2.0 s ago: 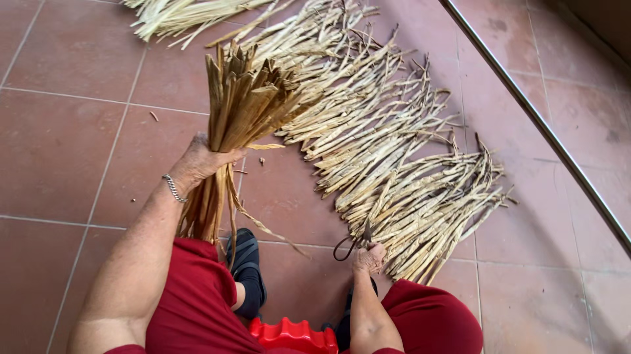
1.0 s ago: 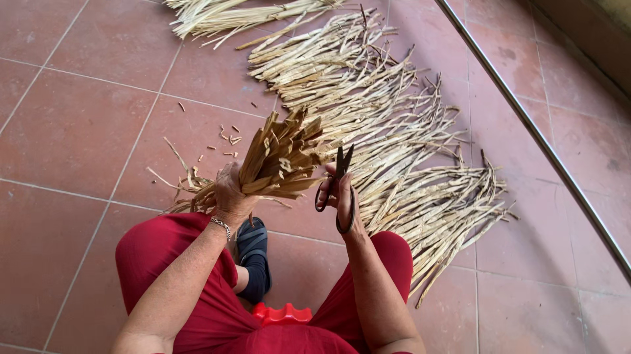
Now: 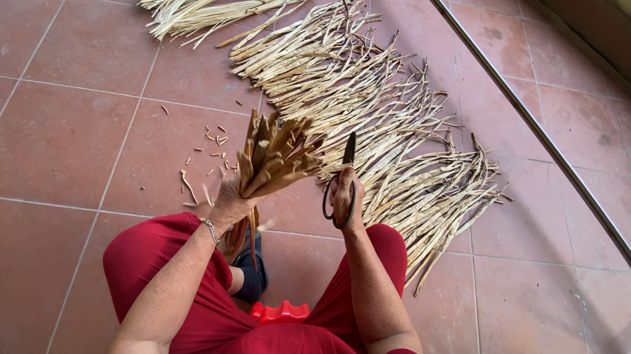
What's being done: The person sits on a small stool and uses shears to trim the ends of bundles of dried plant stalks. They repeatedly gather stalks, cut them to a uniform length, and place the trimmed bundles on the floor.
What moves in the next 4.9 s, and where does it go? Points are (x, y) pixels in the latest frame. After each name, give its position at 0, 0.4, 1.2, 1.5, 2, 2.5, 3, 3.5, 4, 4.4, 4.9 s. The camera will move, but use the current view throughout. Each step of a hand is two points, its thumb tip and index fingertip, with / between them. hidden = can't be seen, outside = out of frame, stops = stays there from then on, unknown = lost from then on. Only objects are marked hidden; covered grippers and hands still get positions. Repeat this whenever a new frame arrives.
black metal shears: (344, 181) (345, 180) (335, 184) (345, 179) (324, 183) (325, 184) (326, 179) (325, 183) (315, 186) (314, 185) (309, 188)
left hand: (269, 192)/(264, 178) (262, 193)/(262, 182) (268, 187)/(263, 188) (267, 181)/(264, 180) (266, 182)/(252, 172) (264, 181)/(249, 175) (268, 181)/(255, 178) (263, 183)/(248, 178) (263, 185)/(255, 175) (267, 188)/(253, 180) (262, 180)/(248, 168)
right hand: (349, 170)/(330, 173) (358, 171)/(335, 161) (330, 177)/(325, 170) (339, 178)/(331, 166) (321, 178)/(311, 168) (322, 181)/(314, 174) (329, 176)/(312, 171) (335, 179)/(314, 180) (305, 186)/(308, 169) (310, 185)/(308, 180) (296, 188)/(304, 172)

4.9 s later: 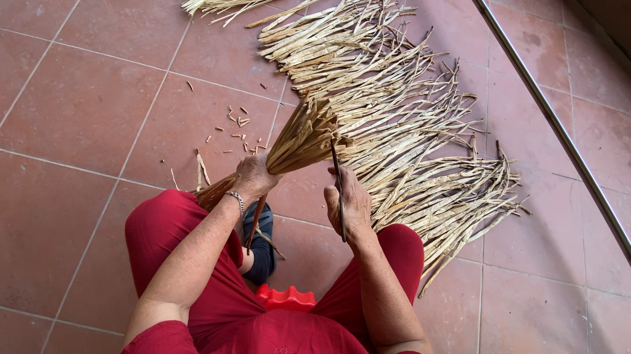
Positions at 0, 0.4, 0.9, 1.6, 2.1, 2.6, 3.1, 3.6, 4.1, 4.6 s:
black metal shears: (339, 185) (337, 185) (350, 184) (358, 181) (357, 184) (355, 186) (354, 188) (355, 184) (366, 176) (314, 174)
large bundle of dried stalks: (272, 162) (272, 165) (257, 169) (241, 170) (241, 167) (241, 170) (214, 166) (216, 167) (249, 151) (243, 149)
left hand: (289, 171)/(276, 157) (283, 172)/(276, 162) (276, 166)/(273, 155) (268, 167)/(270, 150) (269, 172)/(276, 153) (270, 174)/(277, 156) (262, 158)/(269, 146) (267, 160)/(273, 149) (266, 157)/(263, 150) (260, 154)/(259, 155)
right hand: (327, 184)/(334, 168) (328, 183)/(333, 172) (341, 181)/(346, 168) (353, 178)/(345, 177) (346, 184)/(355, 166) (346, 181)/(349, 181) (341, 186)/(352, 170) (347, 182)/(347, 178) (361, 168)/(354, 162) (304, 170)/(306, 152)

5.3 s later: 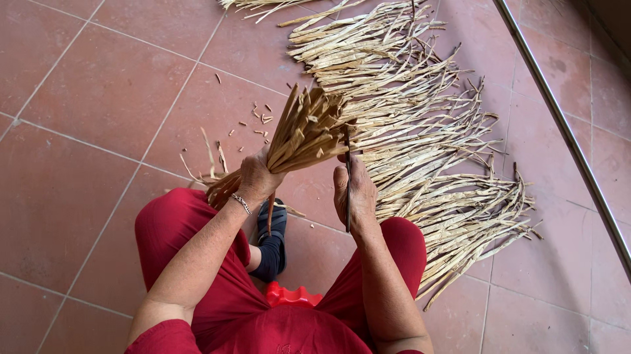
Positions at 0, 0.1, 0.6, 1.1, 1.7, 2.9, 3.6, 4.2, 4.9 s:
black metal shears: (348, 175) (354, 174) (346, 176) (343, 176) (345, 177) (385, 171) (330, 230) stops
large bundle of dried stalks: (274, 159) (276, 160) (275, 160) (274, 163) (276, 167) (269, 157) (268, 141) (280, 148) (276, 107)
single thin dried stalk: hidden hidden hidden hidden hidden hidden hidden (340, 150) (378, 175)
left hand: (293, 161)/(277, 151) (295, 163)/(278, 154) (293, 165)/(279, 150) (294, 166)/(278, 153) (289, 167)/(279, 157) (284, 164)/(272, 158) (285, 146)/(286, 141) (300, 158)/(302, 150) (298, 95)/(286, 85)
right hand: (339, 166)/(344, 154) (345, 166)/(346, 158) (341, 166)/(342, 155) (339, 168)/(338, 160) (341, 167)/(340, 165) (402, 161)/(369, 164) (326, 228)/(330, 224) (319, 156)/(310, 149) (444, 158)/(442, 161)

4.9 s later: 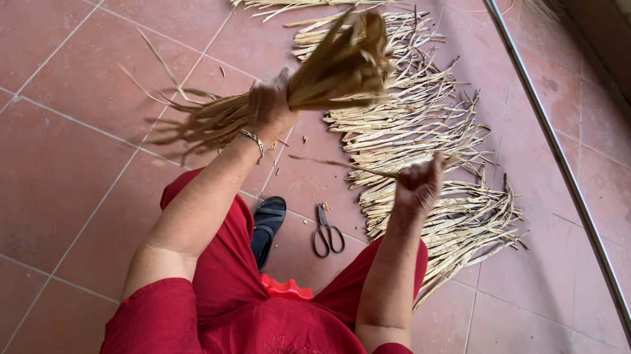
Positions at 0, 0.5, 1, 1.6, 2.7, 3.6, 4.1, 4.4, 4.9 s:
large bundle of dried stalks: (281, 98) (316, 146) (348, 168) (371, 174) (379, 170) (238, 92) (306, 111) (240, 112) (111, 102)
single thin dried stalk: (375, 171) (346, 186) (353, 195) (364, 211) hidden (352, 166) (318, 153) (338, 161) (357, 168)
left hand: (303, 89)/(292, 79) (349, 139)/(375, 111) (346, 193)/(368, 130) (352, 191)/(355, 180) (367, 195)/(376, 174) (246, 106)/(239, 91) (289, 147)/(305, 133) (254, 128)/(257, 113) (153, 81)/(151, 76)
right hand: (439, 157)/(437, 161) (365, 162)/(366, 149) (404, 164)/(399, 160) (418, 165)/(412, 163) (430, 170)/(426, 158) (379, 138)/(374, 135) (333, 121)/(329, 122) (353, 123)/(345, 122) (356, 147)/(352, 145)

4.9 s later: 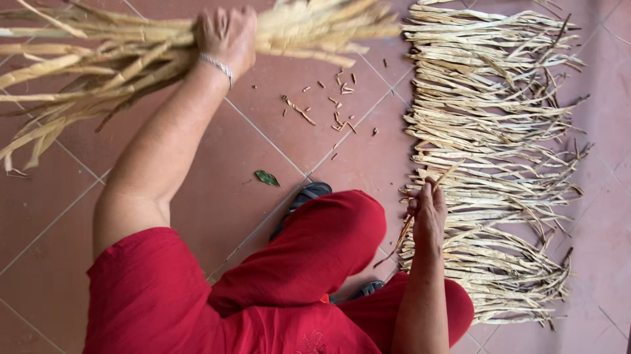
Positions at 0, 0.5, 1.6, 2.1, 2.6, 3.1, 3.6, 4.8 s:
black metal shears: (353, 241) (353, 241) (353, 241) (353, 241) (353, 241) (353, 241) (353, 241) (331, 200)
large bundle of dried stalks: (187, 47) (205, 148) (248, 129) stops
small bundle of dried stalks: hidden hidden hidden (448, 323) (477, 328) outside (484, 309) (355, 92)
single thin dried stalk: (419, 206) (427, 187) outside (420, 347) (416, 335) (369, 347) (384, 339) (428, 211)
left hand: (238, 36)/(238, 29) (235, 152)/(217, 113) (342, 159)/(356, 142) (328, 168)/(340, 154) (319, 168)/(329, 153) (341, 182)/(352, 168) (401, 207)/(429, 205) (362, 102)/(360, 95)
right hand: (429, 186)/(424, 178) (424, 193)/(421, 184) (488, 341)/(491, 330) (421, 309)/(426, 340) (427, 318)/(426, 325) (436, 351)/(435, 349) (447, 311)/(450, 303) (334, 213)/(338, 198)

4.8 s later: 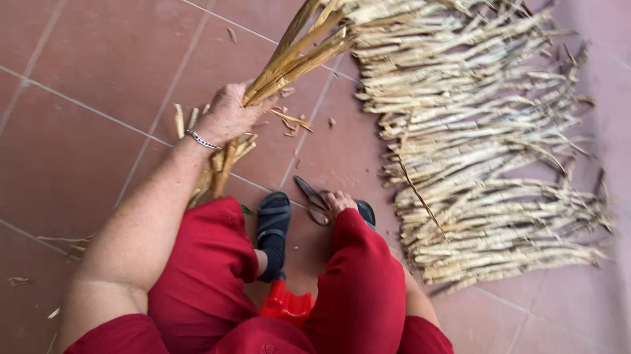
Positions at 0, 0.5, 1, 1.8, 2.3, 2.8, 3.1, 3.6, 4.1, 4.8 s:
black metal shears: (317, 201) (318, 197) (397, 156) (377, 153) (395, 164) (377, 172) (380, 172) (382, 177) (386, 174) (379, 180)
small bundle of dried stalks: (258, 93) (221, 91) (255, 96) (275, 127) (271, 132) (281, 129) (282, 130) (279, 134) (278, 137) (91, 66)
left hand: (275, 100)/(273, 92) (249, 91)/(257, 84) (279, 107)/(285, 100) (294, 133)/(305, 136) (295, 135)/(303, 146) (303, 142)/(300, 142) (305, 141)/(297, 140) (304, 140)/(294, 135) (303, 146)/(297, 135) (17, 15)/(64, 13)
right hand: (321, 215)/(321, 198) (313, 203)/(313, 192) (404, 158)/(395, 127) (380, 145)/(369, 116) (401, 159)/(384, 125) (366, 159)/(390, 119) (370, 159)/(386, 123) (385, 171)/(377, 123) (390, 169)/(372, 136) (396, 167)/(372, 143)

